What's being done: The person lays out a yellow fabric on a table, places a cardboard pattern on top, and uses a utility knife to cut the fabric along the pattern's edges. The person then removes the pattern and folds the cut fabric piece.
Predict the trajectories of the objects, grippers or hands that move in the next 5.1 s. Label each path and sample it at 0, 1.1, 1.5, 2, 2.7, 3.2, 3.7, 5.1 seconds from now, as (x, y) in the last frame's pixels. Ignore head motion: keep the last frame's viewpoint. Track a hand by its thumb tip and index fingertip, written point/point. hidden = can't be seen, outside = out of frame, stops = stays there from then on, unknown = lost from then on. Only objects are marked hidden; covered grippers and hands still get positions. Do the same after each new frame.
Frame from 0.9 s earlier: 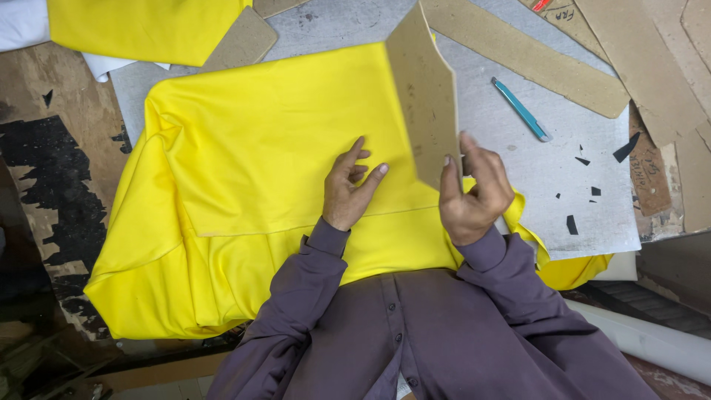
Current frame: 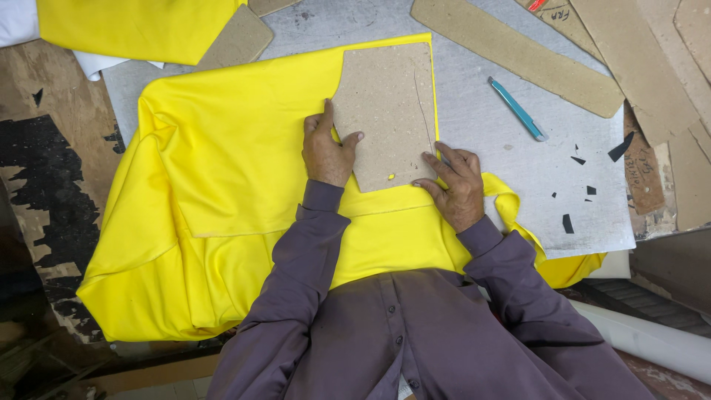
angular cardboard pattern with a small hole: (386, 114) (389, 110) (387, 116) (384, 120) (383, 117) (384, 114) (383, 114) (380, 94)
left hand: (361, 137)/(326, 101) (355, 129)/(327, 96) (375, 200)/(365, 156) (329, 218)/(342, 199) (303, 222)/(315, 185) (322, 231)/(333, 174) (341, 214)/(308, 178) (256, 67)/(255, 65)
right hand: (416, 186)/(426, 154) (419, 176)/(452, 139) (420, 178)/(429, 156) (422, 178)/(427, 156) (420, 175)/(427, 154) (420, 175)/(427, 154) (419, 175)/(426, 153) (434, 32)/(449, 8)

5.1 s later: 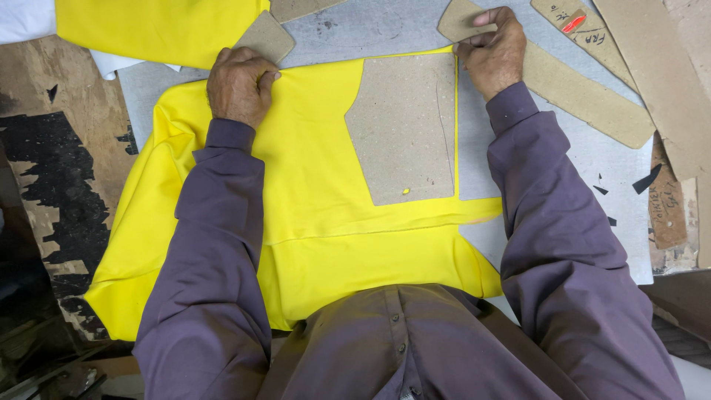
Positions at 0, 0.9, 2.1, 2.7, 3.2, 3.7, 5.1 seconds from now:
angular cardboard pattern with a small hole: (404, 128) (404, 128) (404, 128) (404, 128) (404, 128) (403, 111) (405, 118)
large yellow fabric: (283, 196) (288, 187) (294, 176) (281, 183) (271, 192) stops
left hand: (275, 73)/(274, 71) (315, 71)/(312, 68) (313, 61)/(312, 51) (292, 213)/(312, 193) (326, 208)/(322, 169) (376, 158)/(359, 134) (371, 168)/(354, 134)
right hand: (460, 45)/(478, 21) (460, 52)/(486, 25) (463, 44)/(467, 36) (488, 203)/(477, 195) (478, 189)/(471, 172) (437, 170)/(453, 139) (434, 187)/(447, 162)

